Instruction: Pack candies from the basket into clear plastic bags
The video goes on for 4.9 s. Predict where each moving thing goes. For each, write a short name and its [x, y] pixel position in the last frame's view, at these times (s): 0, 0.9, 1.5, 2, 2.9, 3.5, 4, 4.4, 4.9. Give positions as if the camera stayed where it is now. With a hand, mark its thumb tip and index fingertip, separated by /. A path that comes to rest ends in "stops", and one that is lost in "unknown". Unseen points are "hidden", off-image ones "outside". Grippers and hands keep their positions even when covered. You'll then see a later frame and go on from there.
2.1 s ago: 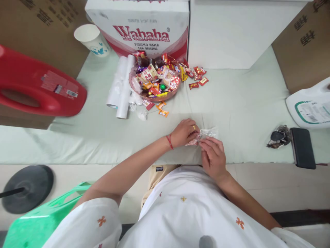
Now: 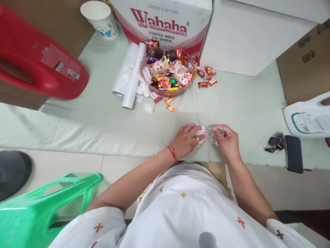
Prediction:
pink candy packet in clear plastic wrap: [203, 134] [198, 132] [200, 135] [199, 132] [199, 134] [233, 138] [282, 67] stops
clear thin plastic bag: [149, 107] [149, 107] [149, 107] [149, 107] [149, 107] [149, 107] [149, 107] [148, 106] [185, 135]
left hand: [199, 140]/[204, 137] [186, 139]/[197, 136] [196, 135]/[200, 134] [195, 143]/[199, 130] [198, 134]/[198, 132] [189, 141]/[191, 144] [177, 139]/[181, 136] [150, 104]/[145, 101] [181, 138]/[179, 131]
right hand: [212, 129]/[212, 130] [195, 147]/[195, 132] [207, 134]/[198, 128] [203, 135]/[196, 127] [202, 131]/[198, 132] [234, 136]/[232, 135] unknown

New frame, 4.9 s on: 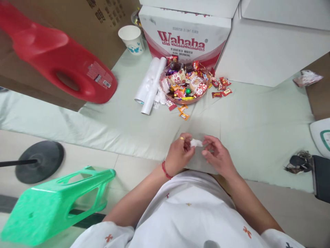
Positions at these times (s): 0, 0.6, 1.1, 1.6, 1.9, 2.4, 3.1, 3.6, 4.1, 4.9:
clear thin plastic bag: [196, 143] [198, 147] [203, 147] [206, 147] [210, 149] [213, 152] [209, 138] [213, 124] [222, 117] [222, 119]
left hand: [193, 147]/[191, 139] [196, 147]/[190, 144] [199, 148]/[196, 148] [193, 141]/[190, 143] [210, 149]/[203, 146] [211, 153]/[203, 154] [204, 131]/[197, 134] [216, 110]/[208, 115] [218, 120]/[209, 124] [216, 116]/[212, 124]
right hand: [204, 149]/[205, 141] [205, 145]/[205, 146] [209, 146]/[207, 146] [219, 148]/[217, 147] [222, 152]/[221, 151] [217, 151]/[216, 147] [221, 142]/[219, 144] [219, 116]/[218, 117] [241, 111]/[240, 110] [248, 107]/[240, 108]

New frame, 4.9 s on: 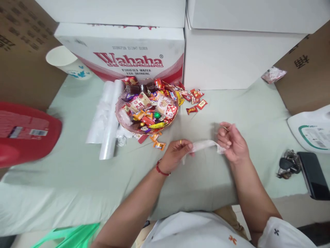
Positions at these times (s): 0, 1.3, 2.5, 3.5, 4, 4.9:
clear thin plastic bag: [203, 145] [202, 148] [200, 148] [198, 150] [198, 162] [198, 164]
left hand: [195, 146]/[193, 153] [203, 154]/[196, 156] [202, 155]/[198, 158] [199, 148]/[192, 158] [193, 141]/[189, 149] [194, 144]/[190, 155]
right hand: [228, 127]/[219, 126] [205, 137]/[207, 140] [201, 140]/[198, 144] [197, 148]/[196, 141] [198, 144]/[199, 149] [200, 142]/[201, 147]

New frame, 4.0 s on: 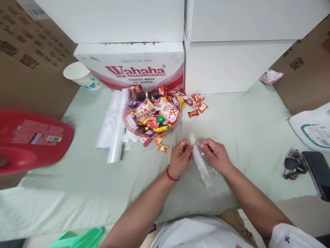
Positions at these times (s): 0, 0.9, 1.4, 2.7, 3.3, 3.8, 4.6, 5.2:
clear thin plastic bag: [202, 163] [201, 165] [200, 164] [200, 163] [205, 157] [206, 162] [208, 157] [210, 140]
left hand: [195, 143]/[191, 151] [197, 145]/[193, 156] [195, 144]/[193, 154] [196, 146]/[193, 151] [195, 144]/[191, 150] [196, 147]/[196, 148] [192, 143]/[191, 147] [189, 141]/[186, 145]
right hand: [200, 145]/[201, 151] [202, 143]/[203, 148] [202, 144]/[203, 149] [202, 145]/[202, 149] [202, 143]/[202, 147] [202, 145]/[200, 149] [206, 141]/[205, 144] [226, 131]/[225, 135]

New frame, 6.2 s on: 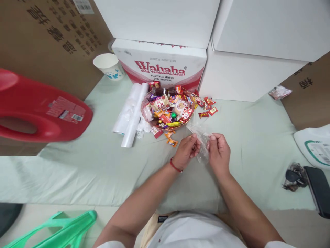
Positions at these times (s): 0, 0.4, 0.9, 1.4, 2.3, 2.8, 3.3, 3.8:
clear thin plastic bag: [202, 140] [207, 139] [207, 143] [211, 139] [207, 136] [210, 141] [208, 144] [211, 147]
left hand: [197, 133]/[199, 145] [200, 137]/[197, 145] [201, 136]/[202, 147] [204, 141]/[200, 149] [201, 138]/[197, 144] [195, 136]/[190, 142] [204, 145]/[199, 136] [205, 146]/[196, 139]
right hand: [212, 136]/[208, 139] [224, 132]/[220, 134] [221, 137]/[217, 139] [227, 131]/[222, 135] [216, 136]/[212, 141] [231, 138]/[230, 145] [222, 140]/[219, 147] [228, 139]/[222, 144]

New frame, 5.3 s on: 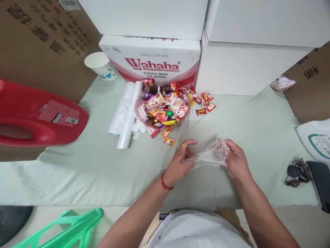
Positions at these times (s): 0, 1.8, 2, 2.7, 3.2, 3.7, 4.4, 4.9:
clear thin plastic bag: [211, 154] [201, 152] [200, 153] [202, 153] [201, 151] [204, 168] [195, 172] [201, 182]
left hand: [199, 164]/[198, 144] [172, 134]/[173, 141] unknown
right hand: [220, 142]/[220, 150] [228, 154]/[225, 160] [226, 154]/[225, 161] [226, 147]/[225, 153] [219, 155]/[218, 161] [232, 152]/[222, 138] [206, 145]/[208, 149] [211, 143]/[212, 149]

